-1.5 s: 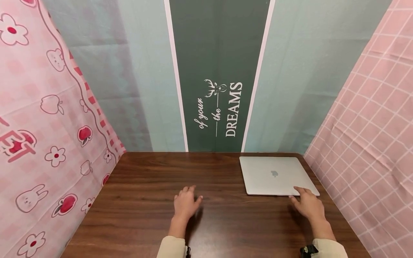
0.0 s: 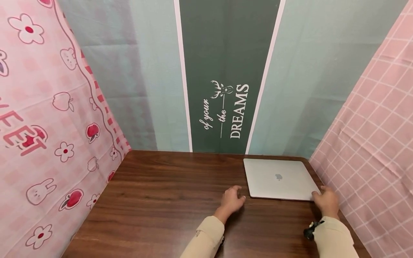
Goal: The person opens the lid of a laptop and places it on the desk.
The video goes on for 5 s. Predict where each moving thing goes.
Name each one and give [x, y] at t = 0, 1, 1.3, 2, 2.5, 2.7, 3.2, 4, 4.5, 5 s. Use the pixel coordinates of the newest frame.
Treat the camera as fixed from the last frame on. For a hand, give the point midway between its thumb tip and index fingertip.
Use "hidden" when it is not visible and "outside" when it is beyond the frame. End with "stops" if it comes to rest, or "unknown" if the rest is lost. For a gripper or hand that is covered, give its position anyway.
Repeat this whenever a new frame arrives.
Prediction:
silver laptop: [281, 178] [281, 178] [281, 178] [276, 180] [273, 181] [270, 181] [262, 182] [250, 185] [241, 187] [233, 188]
left hand: [248, 195] [259, 193] [258, 193] [250, 190] [248, 191] [244, 192] [236, 194] [221, 198] [212, 201] [203, 203]

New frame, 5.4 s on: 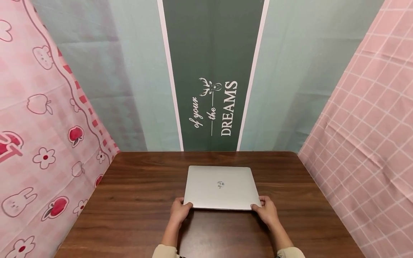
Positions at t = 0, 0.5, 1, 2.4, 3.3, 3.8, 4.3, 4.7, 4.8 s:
silver laptop: [221, 187] [215, 189] stops
left hand: [191, 204] [185, 208] [183, 211] stops
right hand: [261, 205] [255, 207] [253, 210] [255, 213] [226, 209] [217, 211] [215, 208] stops

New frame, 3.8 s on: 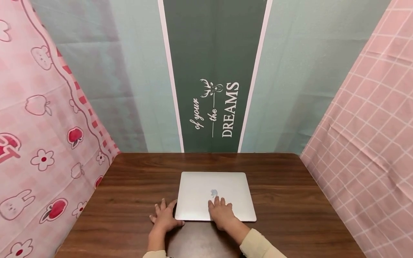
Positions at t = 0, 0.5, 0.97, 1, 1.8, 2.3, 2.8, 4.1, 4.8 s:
right hand: [218, 215] [215, 212] [214, 211] [214, 211] [214, 216] [217, 211] [216, 201] [214, 194] [218, 186]

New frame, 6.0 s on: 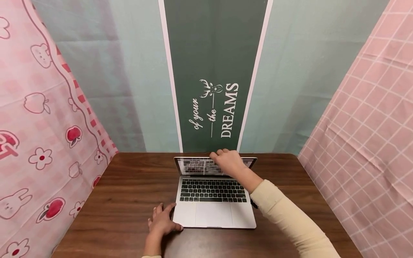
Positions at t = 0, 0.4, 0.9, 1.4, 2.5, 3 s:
right hand: [221, 158] [220, 152] [219, 147] [219, 143] [218, 137] [218, 138]

